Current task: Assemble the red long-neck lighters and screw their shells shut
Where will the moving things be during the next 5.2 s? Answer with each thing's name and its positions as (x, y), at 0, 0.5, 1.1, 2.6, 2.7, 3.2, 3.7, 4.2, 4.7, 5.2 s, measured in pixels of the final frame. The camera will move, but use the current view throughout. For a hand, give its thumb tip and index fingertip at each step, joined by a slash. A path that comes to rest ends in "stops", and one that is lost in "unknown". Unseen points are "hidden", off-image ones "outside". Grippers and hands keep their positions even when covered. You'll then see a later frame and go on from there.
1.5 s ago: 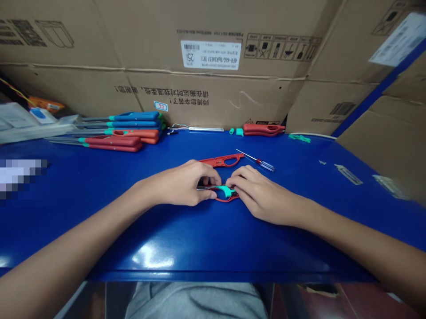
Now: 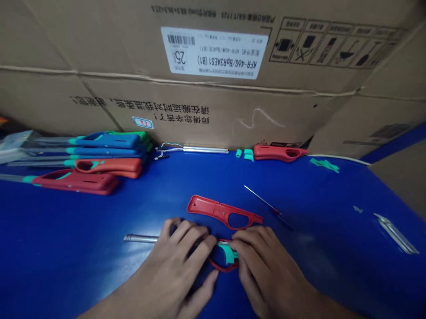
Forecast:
open red long-neck lighter with green trigger: (225, 253) (224, 259) (229, 313) (226, 306) (226, 307) (228, 303) outside (217, 315) (217, 314) (217, 310)
left hand: (214, 267)/(221, 246) (211, 273)/(219, 250) outside/(224, 305) outside/(219, 301) outside/(214, 296) (189, 292)/(191, 301) outside outside/(216, 315) outside/(209, 313) outside/(205, 307)
right hand: (245, 256)/(229, 250) (239, 263)/(227, 254) outside outside/(239, 306) outside/(239, 305) outside/(240, 302) outside outside/(237, 311) outside/(236, 309) outside/(239, 310)

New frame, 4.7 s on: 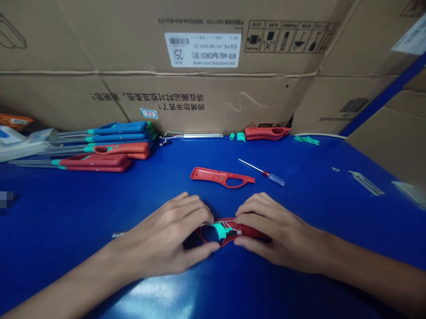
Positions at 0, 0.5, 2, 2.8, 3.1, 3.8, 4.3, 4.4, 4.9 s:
open red long-neck lighter with green trigger: (218, 231) (218, 230) (210, 227) (210, 227) (209, 226) (204, 237) (200, 234) stops
clear plastic gas tank: (367, 183) (367, 183) (367, 183) (323, 162) (308, 166) (247, 208) (234, 215) (234, 216) (233, 226)
left hand: (215, 241)/(212, 232) (214, 240)/(209, 229) (205, 236)/(195, 230) (205, 240)/(208, 227) (205, 239)/(207, 226) (201, 250)/(215, 223) (203, 250)/(210, 220) (206, 251)/(210, 218) (209, 239)/(211, 222)
right hand: (237, 243)/(233, 229) (238, 243)/(235, 230) (325, 142)/(327, 147) (321, 145)/(318, 148) (307, 154)/(304, 156) (235, 209)/(229, 204) (222, 221)/(221, 211) (223, 220)/(222, 214) (221, 229)/(224, 225)

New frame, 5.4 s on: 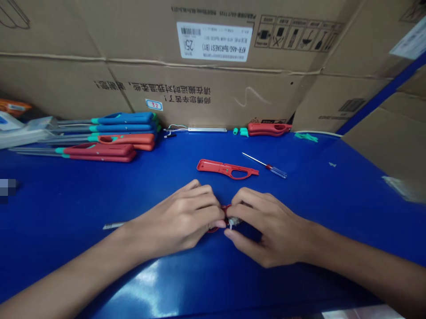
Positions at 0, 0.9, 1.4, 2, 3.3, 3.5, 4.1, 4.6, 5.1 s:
open red long-neck lighter with green trigger: (214, 224) (215, 224) (222, 211) (222, 211) (215, 215) (216, 214) (219, 216) stops
clear plastic gas tank: (237, 222) (237, 223) (236, 224) (236, 224) (242, 202) (245, 201) (239, 205) stops
left hand: (220, 218)/(219, 226) (220, 222)/(218, 229) (221, 222)/(216, 232) (221, 223)/(219, 232) (221, 211)/(224, 206) (224, 213)/(226, 208) (220, 206)/(224, 213) stops
right hand: (230, 231)/(227, 225) (229, 234)/(228, 227) (229, 232)/(228, 230) (232, 231)/(229, 229) (242, 205)/(230, 197) (242, 204)/(237, 202) (238, 210)/(233, 209) stops

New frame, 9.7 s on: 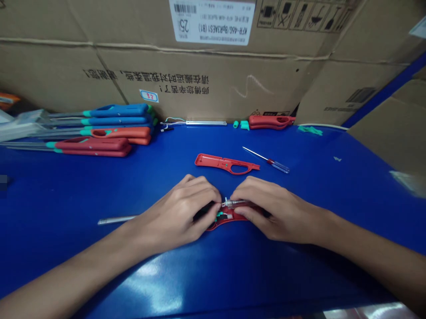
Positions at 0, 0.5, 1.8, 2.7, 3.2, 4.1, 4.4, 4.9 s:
left hand: (217, 205)/(220, 210) (219, 204)/(221, 211) (221, 208)/(224, 207) (221, 209)/(224, 213) (223, 220)/(221, 215) (225, 220)/(223, 219) (221, 222)/(219, 209) (218, 220)/(214, 212)

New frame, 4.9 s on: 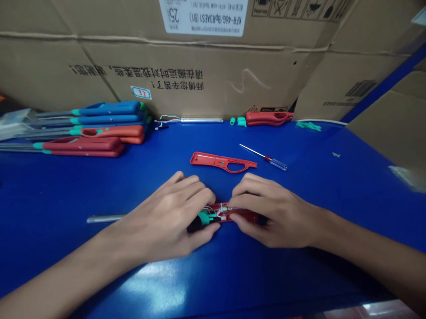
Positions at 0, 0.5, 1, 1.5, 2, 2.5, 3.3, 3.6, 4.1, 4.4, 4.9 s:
clear plastic gas tank: (232, 209) (227, 207) (230, 203) (227, 204) (224, 202) (230, 206) stops
left hand: (214, 221)/(209, 213) (214, 220)/(209, 214) (214, 217)/(210, 209) (215, 219)/(210, 213) (215, 219)/(211, 212) (215, 219)/(210, 212) (205, 211)/(210, 219) (203, 212)/(206, 222) (205, 214)/(211, 220) (209, 212)/(214, 204) (212, 218)/(214, 214)
right hand: (235, 214)/(228, 213) (235, 221)/(227, 218) (231, 224)/(224, 221) (229, 220)/(218, 221) (227, 218)/(217, 223) (227, 221)/(220, 211) (230, 215)/(220, 207) (229, 218)/(219, 208) (229, 217)/(218, 208) (232, 215)/(222, 207) (232, 216)/(222, 208)

